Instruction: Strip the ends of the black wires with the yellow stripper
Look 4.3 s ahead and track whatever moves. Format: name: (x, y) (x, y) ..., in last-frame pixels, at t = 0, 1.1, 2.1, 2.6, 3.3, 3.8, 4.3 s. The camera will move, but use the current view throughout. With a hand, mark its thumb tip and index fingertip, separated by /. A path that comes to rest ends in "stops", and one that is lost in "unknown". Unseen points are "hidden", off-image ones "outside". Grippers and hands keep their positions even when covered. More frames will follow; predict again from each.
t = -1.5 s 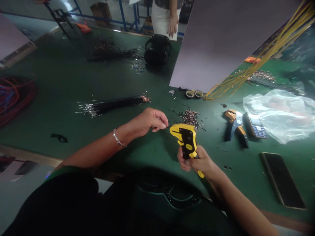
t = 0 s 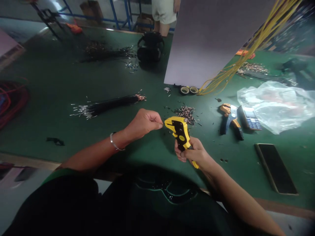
yellow and black wire stripper: (182, 137) (180, 134) (184, 139) (188, 141) (190, 143) (193, 146) (192, 146)
short black wire: (163, 125) (164, 123) (164, 125) (167, 126) (168, 127) stops
left hand: (162, 126)/(161, 127) (162, 123)/(160, 127) (163, 125)/(162, 127) (163, 126)/(163, 128) (165, 127)/(164, 129) (167, 130)/(166, 131) (166, 127)/(164, 129)
right hand: (182, 156)/(179, 148) (181, 152)/(177, 144) (189, 165)/(183, 154) (192, 166)/(184, 155) (197, 168)/(187, 158) (203, 178)/(192, 166) (201, 174)/(189, 163)

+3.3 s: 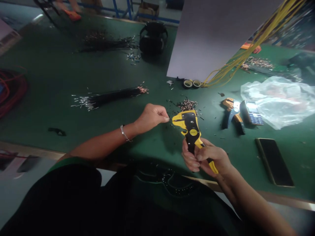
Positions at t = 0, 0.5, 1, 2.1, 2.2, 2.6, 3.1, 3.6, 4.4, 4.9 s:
yellow and black wire stripper: (193, 134) (196, 137) (195, 137) (187, 126) (187, 125) (196, 111) (197, 109) (197, 109) (189, 112) (168, 127)
short black wire: (170, 119) (172, 123) (172, 120) (166, 113) (166, 112) (171, 118) (175, 124) (176, 126) (174, 127) (172, 122)
left hand: (168, 119)/(166, 121) (170, 122)/(168, 123) (168, 120)/(166, 121) (162, 112)/(163, 116) (163, 112)/(164, 115) (168, 118)/(170, 122) (172, 123)/(173, 126) (177, 126)/(178, 132) (174, 127)/(171, 133) (171, 123)/(170, 127)
right hand: (199, 158)/(189, 149) (205, 166)/(194, 155) (203, 163)/(192, 153) (186, 144)/(179, 132) (184, 144)/(177, 132) (184, 126)/(183, 117) (182, 126)/(183, 118) (182, 127)/(183, 119) (179, 130)/(179, 124) (167, 134)/(170, 127)

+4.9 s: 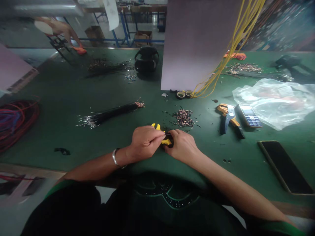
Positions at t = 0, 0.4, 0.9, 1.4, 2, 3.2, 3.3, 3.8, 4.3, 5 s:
yellow and black wire stripper: (165, 138) (168, 145) (168, 145) (168, 145) (168, 145) (168, 145) (168, 145) (164, 143) (174, 132) (180, 129)
short black wire: (165, 134) (168, 135) (169, 136) (169, 137) (170, 138) (169, 138) (170, 138) (166, 132) (161, 126) (157, 122)
left hand: (164, 135)/(164, 139) (164, 135)/(165, 140) (166, 137)/(163, 144) (166, 138)/(165, 144) (165, 143)/(166, 148) (168, 140)/(168, 145) (168, 140)/(168, 145) (164, 133)/(163, 136) (161, 127)/(160, 131) (155, 123)/(155, 126)
right hand: (166, 145)/(168, 137) (171, 138)/(168, 138) (175, 139)/(169, 141) (176, 139)/(168, 143) (177, 140)/(170, 143) (184, 129)/(179, 130) (180, 131)/(177, 132) (164, 152)/(165, 139) (174, 134)/(170, 132) (189, 148)/(173, 133)

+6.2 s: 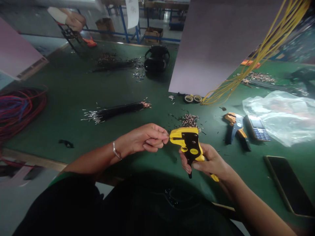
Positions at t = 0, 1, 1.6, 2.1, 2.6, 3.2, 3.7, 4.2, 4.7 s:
yellow and black wire stripper: (192, 149) (180, 150) (176, 152) (174, 156) (172, 156) (171, 154) (172, 151) (175, 146) (173, 150)
short black wire: (169, 136) (163, 136) (162, 137) (161, 139) (163, 137) (164, 135) (165, 133) stops
left hand: (169, 139)/(164, 143) (165, 136)/(162, 138) (160, 138)/(162, 134) (159, 138)/(161, 134) (161, 137)/(161, 133) (163, 136)/(162, 131) (164, 134)/(162, 128) stops
right hand: (194, 168)/(183, 154) (181, 161)/(179, 160) (178, 162)/(174, 157) (181, 167)/(173, 160) (181, 169)/(172, 159) (179, 166)/(171, 156) (180, 165)/(173, 155) (181, 161)/(174, 150) (181, 164)/(175, 158)

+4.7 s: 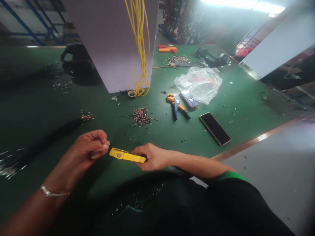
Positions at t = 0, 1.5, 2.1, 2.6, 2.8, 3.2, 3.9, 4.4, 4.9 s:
yellow and black wire stripper: (128, 156) (138, 153) (137, 146) (139, 141) (137, 145) (151, 128) (129, 159) (122, 161) (122, 161)
short black wire: (109, 146) (108, 147) (109, 145) (120, 143) (118, 141) (115, 136) (107, 136) (118, 144) (118, 146)
left hand: (108, 147)/(103, 143) (107, 148)/(103, 143) (108, 147)/(103, 143) (118, 144)/(116, 143) (116, 143)/(114, 142) (116, 138)/(113, 139) (106, 138)/(106, 140) (114, 146)/(118, 148) (116, 147)/(119, 150)
right hand: (141, 165)/(134, 163) (146, 168)/(135, 164) (146, 165)/(134, 161) (147, 156)/(136, 151) (147, 161)/(136, 158) (154, 142)/(147, 134) (137, 160)/(131, 152) (121, 148)/(122, 144) (122, 145)/(123, 144)

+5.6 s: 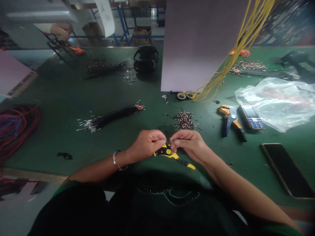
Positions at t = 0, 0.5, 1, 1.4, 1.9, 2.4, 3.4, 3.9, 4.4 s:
short black wire: (168, 140) (168, 141) (169, 141) (170, 144) (170, 148) (170, 148) (170, 140) (166, 136) hidden
left hand: (164, 142)/(164, 145) (164, 140)/(164, 145) (164, 141)/(165, 147) (168, 147)/(168, 151) (167, 148)/(165, 157) (167, 148)/(165, 156) (167, 142)/(167, 143) (165, 138)/(165, 139) (193, 122)/(196, 124)
right hand: (174, 143)/(173, 141) (172, 144)/(172, 141) (173, 143)/(172, 145) (177, 142)/(174, 146) (176, 143)/(177, 151) (177, 144)/(177, 151) (175, 141)/(173, 140) (182, 130)/(179, 128) (53, 206)/(80, 171)

